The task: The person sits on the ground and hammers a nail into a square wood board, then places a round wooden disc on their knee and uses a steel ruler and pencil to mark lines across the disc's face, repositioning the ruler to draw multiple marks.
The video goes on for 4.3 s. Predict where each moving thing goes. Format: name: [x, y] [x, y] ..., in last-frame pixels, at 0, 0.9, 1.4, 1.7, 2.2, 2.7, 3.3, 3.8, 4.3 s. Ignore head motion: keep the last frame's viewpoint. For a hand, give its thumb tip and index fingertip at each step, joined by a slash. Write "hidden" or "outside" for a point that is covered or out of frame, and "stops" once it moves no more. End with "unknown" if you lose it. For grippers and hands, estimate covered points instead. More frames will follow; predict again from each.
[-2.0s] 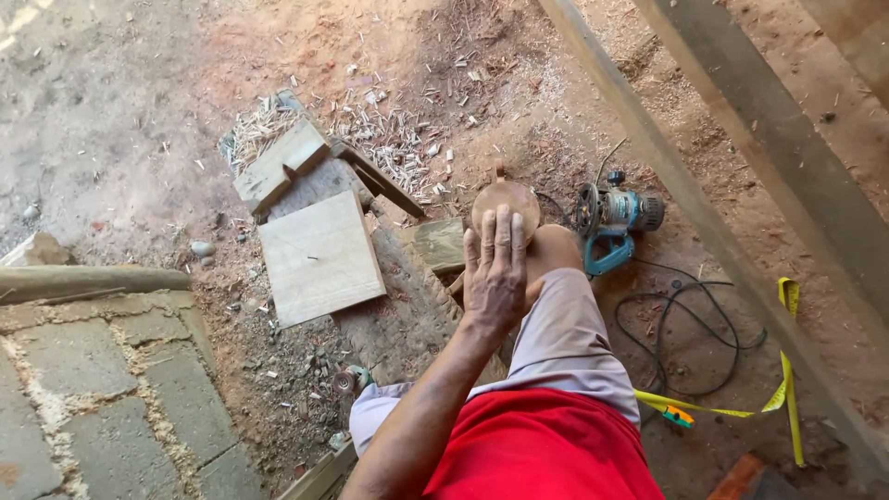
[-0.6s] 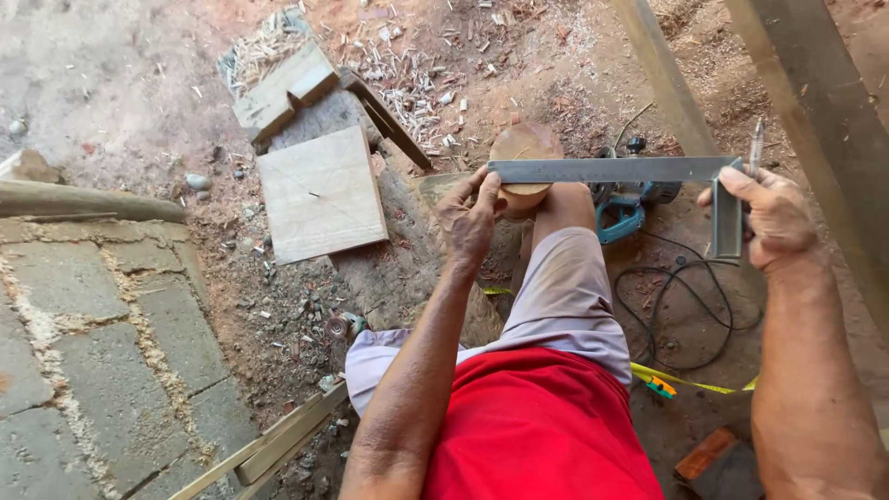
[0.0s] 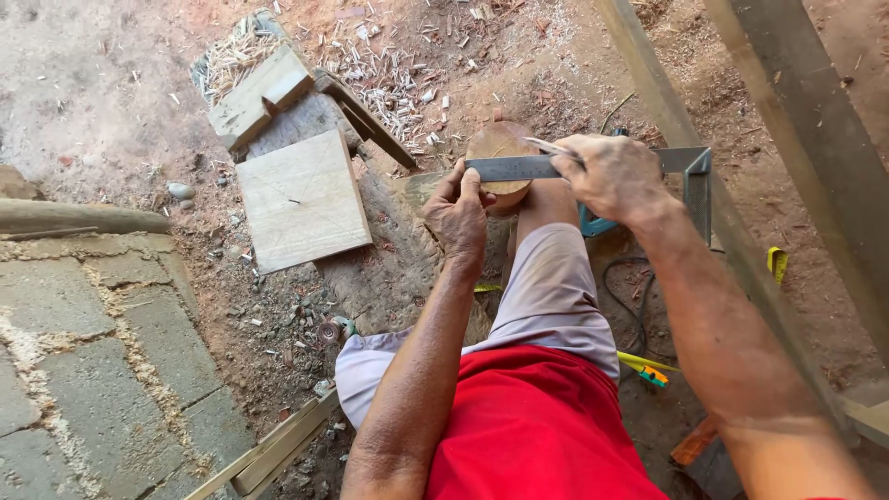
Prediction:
pencil: [556, 149] [547, 126] [549, 127] [550, 128] [555, 129] [554, 129] [547, 130] [506, 121] [459, 111]
left hand: [470, 171]/[465, 155] [472, 169]/[465, 156] [472, 171]/[465, 154] [473, 173]/[465, 154] [487, 186]/[464, 154] [490, 191]/[465, 155] [480, 137]/[471, 104] [577, 126]/[574, 124] [491, 111]/[487, 113]

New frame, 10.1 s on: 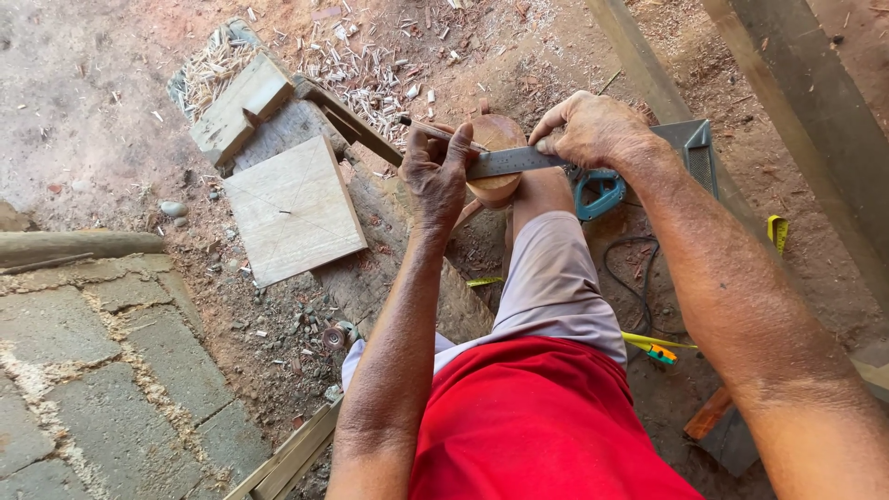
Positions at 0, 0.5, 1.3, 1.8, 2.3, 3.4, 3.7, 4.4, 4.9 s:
steel try square ruler: [607, 150] [605, 151] [606, 150] [606, 151] [606, 150] [522, 178] [511, 182] [512, 173] [510, 172]
pencil: [443, 135] [442, 136] [444, 136] [445, 136] [444, 136] [475, 233] [481, 224] [483, 205] [480, 206]
left hand: [465, 129]/[452, 134] [461, 128]/[449, 133] [466, 130]/[455, 136] [466, 129]/[455, 135] [467, 130]/[455, 136] [493, 228]/[499, 223] [514, 228]/[522, 230] [509, 203]/[518, 211] [508, 203]/[517, 208]
right hand: [544, 150]/[534, 142] [544, 150]/[535, 141] [544, 150]/[534, 142] [541, 149]/[534, 141] [543, 151]/[534, 144] [531, 140]/[512, 145] [534, 119]/[522, 112] [515, 144]/[509, 123] [514, 145]/[508, 122]

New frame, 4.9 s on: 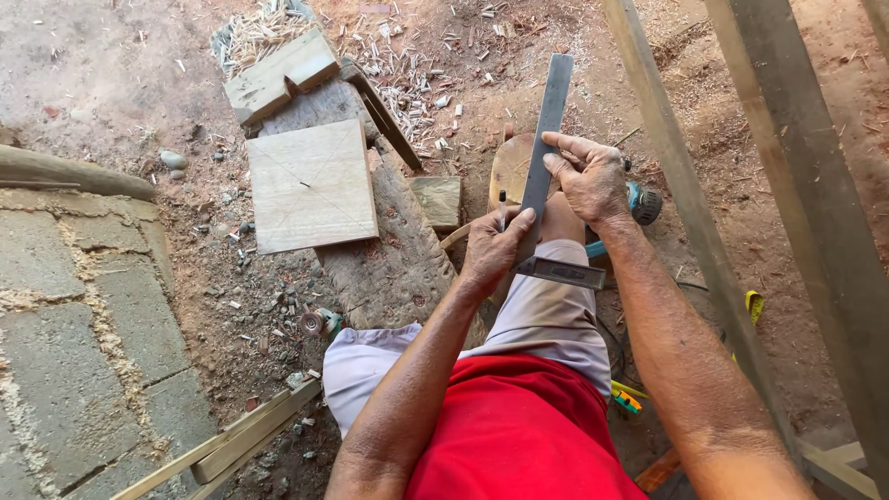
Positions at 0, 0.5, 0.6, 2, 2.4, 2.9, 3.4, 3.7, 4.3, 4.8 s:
steel try square ruler: [538, 183] [538, 185] [538, 185] [536, 180] [538, 183] [541, 181] [541, 179] [539, 179] [538, 182] [571, 196]
pencil: [501, 211] [503, 213] [503, 213] [436, 176] [507, 140] [493, 193] [494, 143] [507, 156] [448, 240] [517, 270]
left hand: [530, 213]/[536, 220] [530, 213]/[537, 221] [531, 213]/[538, 221] [441, 157]/[468, 164] [528, 125]/[525, 120] [514, 179]/[517, 188] [516, 138]/[519, 138] [529, 140]/[530, 137] [468, 223]/[469, 246] [558, 277]/[560, 267]
right hand: [548, 158]/[546, 136] [549, 158]/[546, 137] [548, 159]/[546, 137] [533, 202]/[542, 137] [534, 204]/[542, 139] [536, 201]/[546, 138] [535, 205]/[546, 140] [535, 202]/[544, 138] [538, 205]/[550, 144] [574, 228]/[604, 175]

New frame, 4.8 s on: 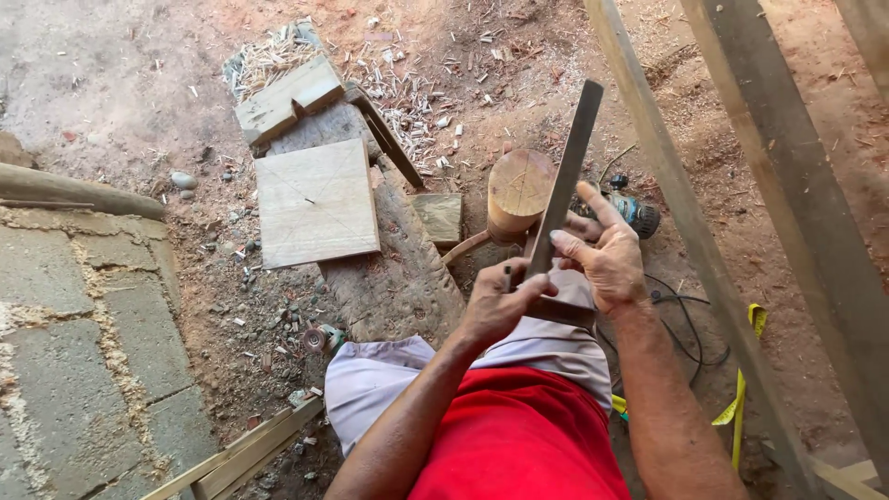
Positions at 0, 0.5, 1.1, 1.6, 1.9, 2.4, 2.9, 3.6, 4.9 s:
steel try square ruler: [558, 206] [369, 230] [606, 230] [614, 213] [609, 214] [609, 207] [612, 204] [614, 206] [644, 205]
pencil: [507, 278] [356, 326] [476, 283] [459, 198] [462, 197] [464, 200] [459, 200] [465, 199] [492, 213]
left hand: [547, 284]/[549, 275] [397, 306]/[404, 303] [505, 279]/[499, 257] [484, 190]/[481, 177] [483, 189]/[483, 173] [484, 187]/[482, 172] [486, 189]/[481, 172] [493, 191]/[480, 169] [525, 203]/[509, 184]
right hand: [562, 237]/[591, 186] [557, 224]/[560, 206] [577, 205]/[574, 195] [558, 195]/[563, 192] [561, 198]/[559, 193] [562, 194]/[558, 192] [561, 194]/[558, 190] [561, 192]/[558, 190] [593, 197]/[578, 186]

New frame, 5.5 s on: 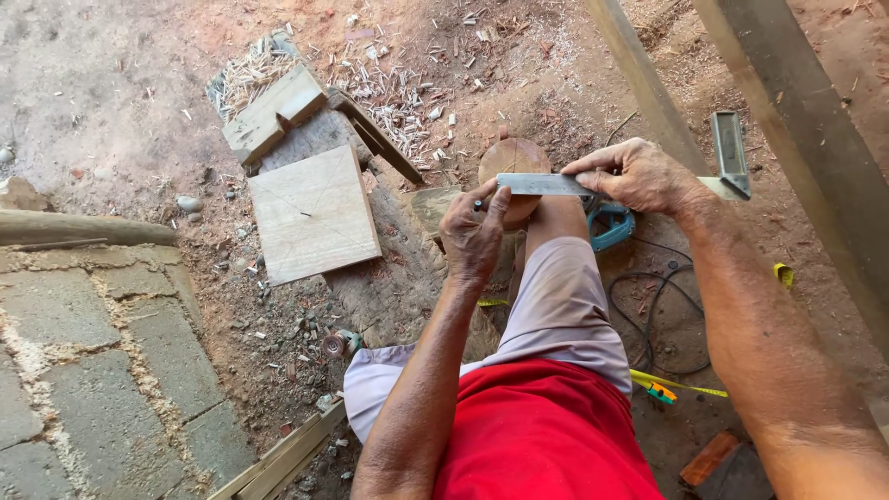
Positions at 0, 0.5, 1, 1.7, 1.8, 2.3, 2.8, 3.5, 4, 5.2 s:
steel try square ruler: [636, 186] [652, 185] [653, 185] [655, 183] [655, 182] [652, 188] [563, 196] [343, 289] [365, 264] [361, 256]
pencil: [479, 207] [494, 209] [495, 209] [497, 213] [497, 213] [495, 218] [509, 285] [351, 352] hidden hidden
left hand: [505, 190]/[495, 178] [518, 195]/[507, 178] [518, 196]/[509, 179] [521, 198]/[510, 183] [521, 198]/[510, 184] [518, 201]/[503, 184] [550, 285]/[530, 245] [369, 333]/[361, 328] [409, 293]/[381, 301] [424, 292]/[390, 268]
right hand: [582, 181]/[567, 172] [599, 184]/[577, 171] [600, 183]/[579, 171] [599, 183]/[581, 172] [598, 184]/[581, 172] [599, 185]/[580, 175] [570, 148]/[548, 139] [488, 211]/[498, 132] [490, 215]/[501, 137] [483, 208]/[497, 124]

